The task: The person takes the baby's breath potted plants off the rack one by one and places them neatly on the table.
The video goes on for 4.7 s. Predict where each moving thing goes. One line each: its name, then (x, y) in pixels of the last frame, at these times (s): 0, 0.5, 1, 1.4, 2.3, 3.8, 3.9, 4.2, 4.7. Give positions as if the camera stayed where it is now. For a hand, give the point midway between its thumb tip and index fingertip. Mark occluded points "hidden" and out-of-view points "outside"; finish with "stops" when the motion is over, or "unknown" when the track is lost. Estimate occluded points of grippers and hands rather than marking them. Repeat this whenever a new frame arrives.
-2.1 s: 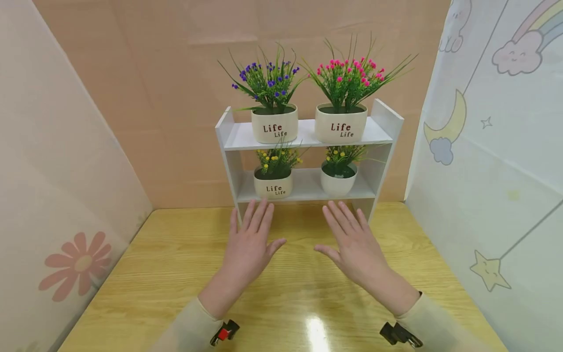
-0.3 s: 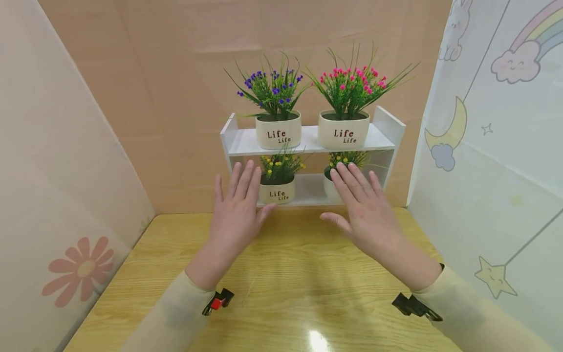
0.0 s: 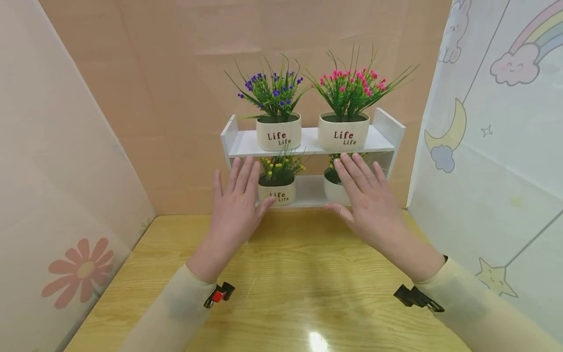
pink baby's breath plant in cream pot: (344, 115) (344, 115) (344, 115) (344, 115) (344, 115) (344, 116) (344, 116) (345, 115) (357, 115)
right hand: (337, 182) (351, 160) (363, 138) (364, 127) (359, 117) (355, 119) (354, 119) (354, 119) (367, 119)

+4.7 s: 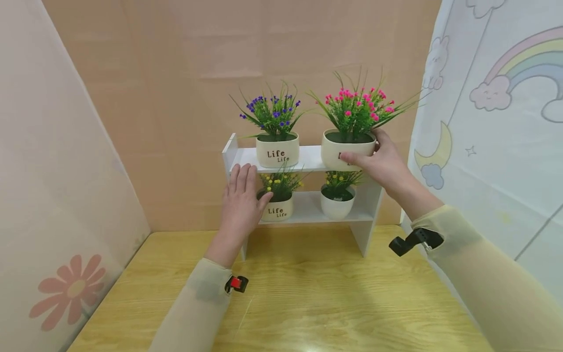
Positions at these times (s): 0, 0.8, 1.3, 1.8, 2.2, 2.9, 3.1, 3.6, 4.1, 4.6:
pink baby's breath plant in cream pot: (350, 133) (371, 155) (390, 178) (393, 203) (396, 215) (389, 233) (388, 235) (390, 246) (391, 252) (391, 254)
right hand: (359, 137) (380, 162) (400, 188) (404, 214) (405, 227) (399, 244) (395, 245) (394, 254) stops

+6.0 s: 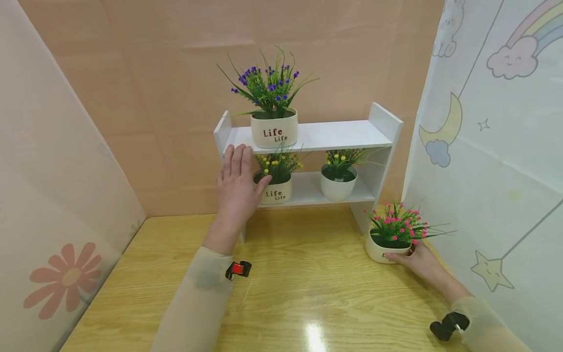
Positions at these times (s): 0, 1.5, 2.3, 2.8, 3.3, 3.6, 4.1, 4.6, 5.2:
pink baby's breath plant in cream pot: (391, 239) (384, 248) stops
right hand: (396, 243) (433, 246) (448, 233) (446, 221) (434, 205) (421, 195) (387, 175) (355, 152) (321, 128)

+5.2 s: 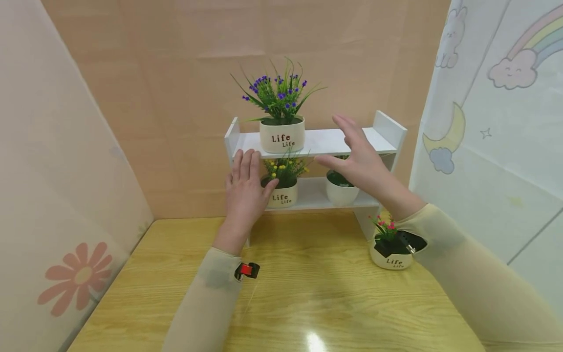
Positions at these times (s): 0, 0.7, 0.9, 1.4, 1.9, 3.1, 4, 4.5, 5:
purple baby's breath plant in cream pot: (281, 118) (281, 118) (281, 118) (281, 118) (281, 118) (281, 119) (285, 108) (289, 112) (298, 129)
right hand: (329, 134) (309, 117) (305, 115) (295, 116) (288, 122) (288, 120) (292, 114) (296, 118) (304, 134)

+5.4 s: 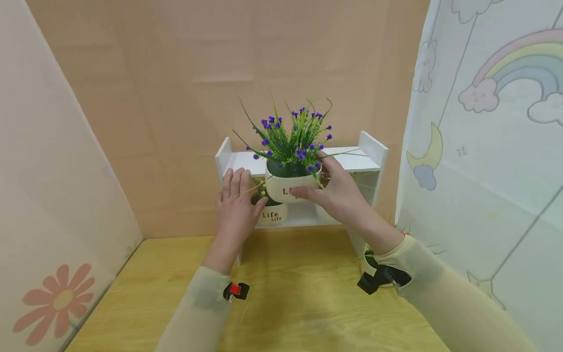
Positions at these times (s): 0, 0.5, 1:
purple baby's breath plant in cream pot: (293, 163) (304, 187) (311, 214)
right hand: (301, 170) (318, 194) (321, 218)

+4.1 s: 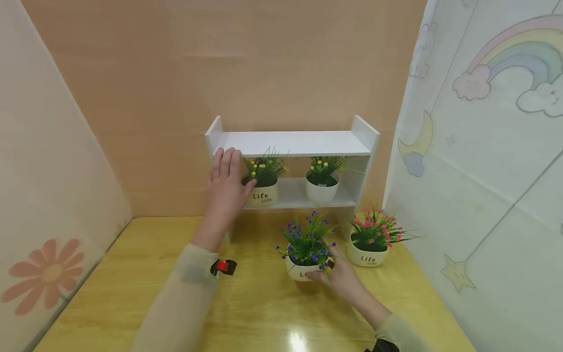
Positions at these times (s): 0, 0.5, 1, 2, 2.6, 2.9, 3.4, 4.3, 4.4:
purple baby's breath plant in cream pot: (307, 255) (313, 246) (320, 240) stops
right hand: (316, 259) (326, 251) (332, 244) (340, 254) (352, 219) (355, 188) (350, 163) (349, 153) (348, 153)

